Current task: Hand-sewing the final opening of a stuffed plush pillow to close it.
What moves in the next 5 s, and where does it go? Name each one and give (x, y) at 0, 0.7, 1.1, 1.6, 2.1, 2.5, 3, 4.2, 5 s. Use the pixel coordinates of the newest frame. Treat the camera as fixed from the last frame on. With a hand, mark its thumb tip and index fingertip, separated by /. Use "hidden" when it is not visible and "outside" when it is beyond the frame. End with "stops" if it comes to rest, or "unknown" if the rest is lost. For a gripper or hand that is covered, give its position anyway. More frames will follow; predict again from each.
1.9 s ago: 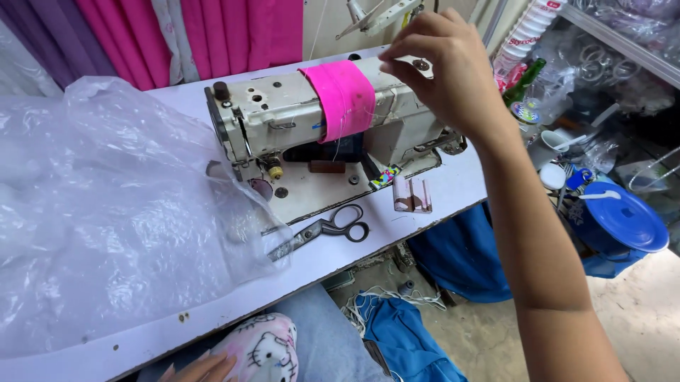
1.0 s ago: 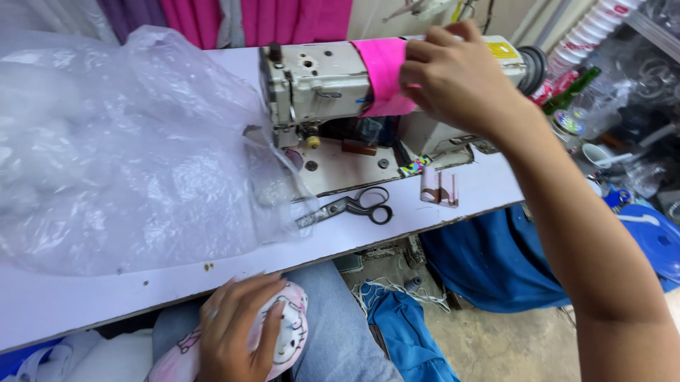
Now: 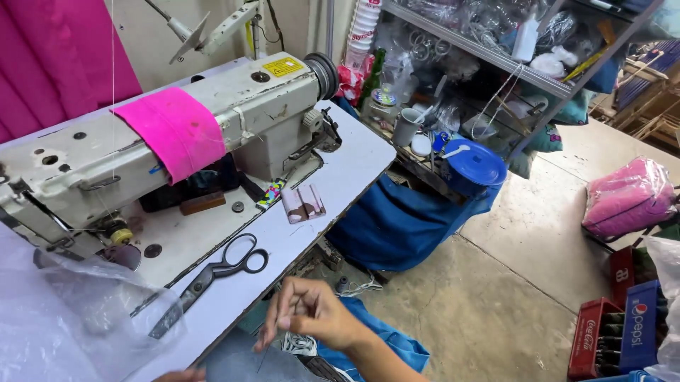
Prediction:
sewing needle with white thread: (266, 350) (249, 329) (261, 341) outside outside outside hidden hidden outside
right hand: (277, 325)/(283, 321) (255, 313)/(259, 318) (276, 313)/(277, 317) (269, 381)/(259, 363) outside outside outside outside outside

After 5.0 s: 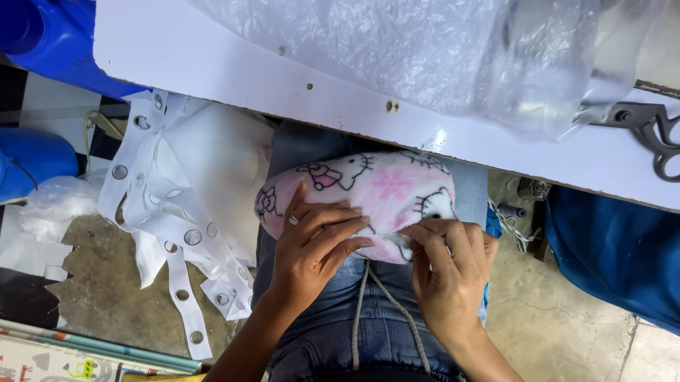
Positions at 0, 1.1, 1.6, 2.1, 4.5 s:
pink Hello Kitty plush pillow: (358, 204) (345, 200) (344, 200) (342, 196) (382, 289)
sewing needle with white thread: (414, 242) (391, 231) (386, 234) hidden hidden
left hand: (371, 239)/(365, 220) (368, 236)/(360, 219) (368, 236)/(359, 219) (365, 233)/(347, 209) (420, 298)/(415, 301)
right hand: (421, 229)/(407, 232) (404, 219)/(399, 230) (397, 223)/(394, 233) (379, 230)/(393, 222) (442, 237)/(412, 189)

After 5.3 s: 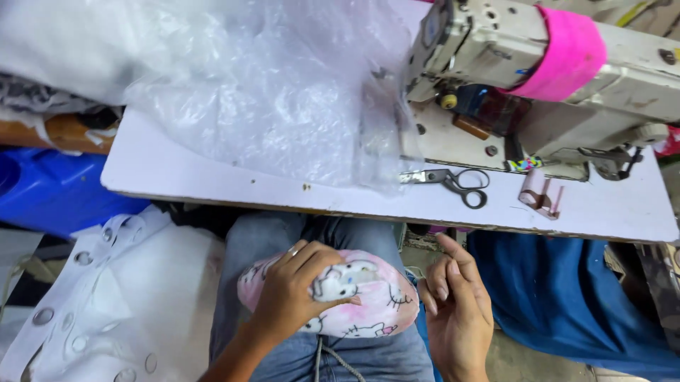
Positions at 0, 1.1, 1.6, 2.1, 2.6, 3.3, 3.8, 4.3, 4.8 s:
pink Hello Kitty plush pillow: (329, 294) (339, 271) (334, 265) (336, 260) (337, 262) stops
sewing needle with white thread: hidden hidden (365, 269) (360, 265) (362, 267) (356, 264) (354, 268) (352, 268) (344, 267)
left hand: (361, 303)/(343, 264) (340, 307)/(319, 265) (344, 285)/(323, 270) (340, 282)/(329, 266) (342, 282)/(333, 266) (341, 278)/(338, 263) (341, 279)/(337, 265) (338, 279)/(336, 266) (332, 265)/(335, 267)
right hand: (452, 265)/(441, 239) (396, 236)/(383, 223) (367, 275)/(380, 277) (364, 267)/(383, 269) (366, 269)/(384, 270) (362, 263)/(367, 263) (360, 265)/(363, 265) (359, 266)/(362, 268) (351, 262)/(353, 262)

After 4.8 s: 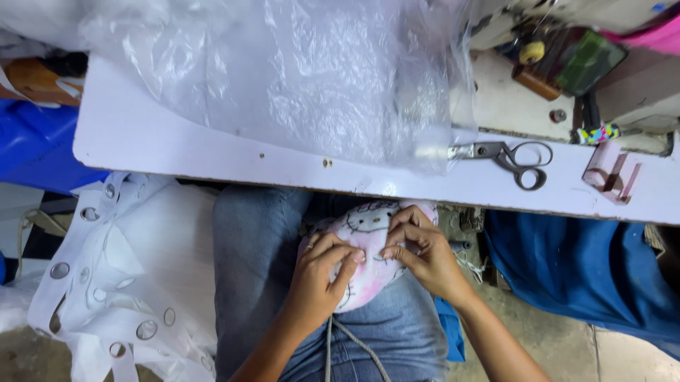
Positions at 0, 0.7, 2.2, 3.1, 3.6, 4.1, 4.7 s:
pink Hello Kitty plush pillow: (367, 253) (364, 256) (384, 254) (381, 253) (396, 275) (410, 295) (362, 312)
sewing needle with white thread: (372, 256) (274, 307) hidden hidden hidden hidden hidden
left hand: (358, 256)/(361, 255) (253, 312)/(250, 319) (422, 221)/(406, 224) (367, 262)/(379, 255) unknown
right hand: (381, 251)/(383, 250) (395, 235)/(389, 230) (375, 354)/(351, 352) (391, 290)/(382, 238) unknown

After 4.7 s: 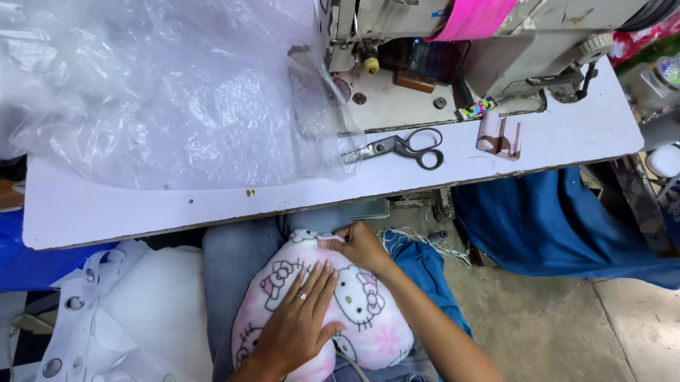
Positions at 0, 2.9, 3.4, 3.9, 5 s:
pink Hello Kitty plush pillow: (322, 313) hidden hidden (371, 243) (336, 255)

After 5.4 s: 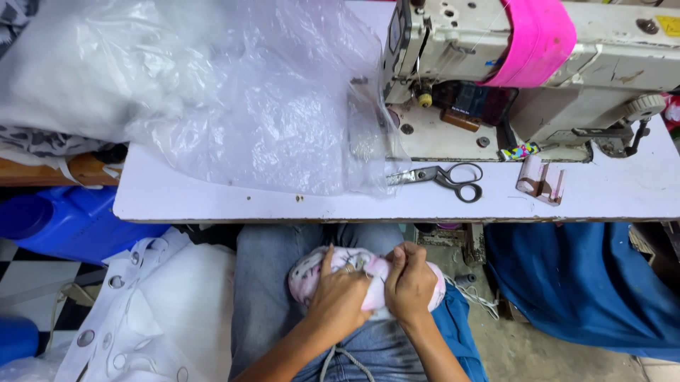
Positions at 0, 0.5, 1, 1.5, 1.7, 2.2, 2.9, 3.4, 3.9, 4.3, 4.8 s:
pink Hello Kitty plush pillow: (365, 280) (373, 273) (374, 300) (366, 307) (370, 312) (377, 310) (369, 336) (361, 346) (365, 345) (367, 338) (366, 336)
sewing needle with white thread: hidden (408, 224) (415, 229) hidden hidden hidden hidden (419, 306) (430, 365) (424, 355) (419, 351)
left hand: (372, 314)/(367, 283) (366, 308)/(370, 273) (373, 294)/(368, 270) (354, 279)/(347, 244) (365, 282)/(365, 265) (397, 303)/(389, 259) (386, 309)/(380, 288) (347, 331)/(352, 318) (341, 359)/(349, 357) (343, 349)/(345, 348) (338, 352)/(344, 349)
right hand: (400, 254)/(403, 251) (424, 237)/(424, 235) (435, 235)/(435, 238) (374, 237)/(381, 238) (385, 239)/(393, 239) (400, 239)/(403, 241) (417, 279)/(421, 276) (443, 302)/(439, 312) (438, 364)/(453, 371) (429, 354)/(446, 366) (424, 349)/(442, 362)

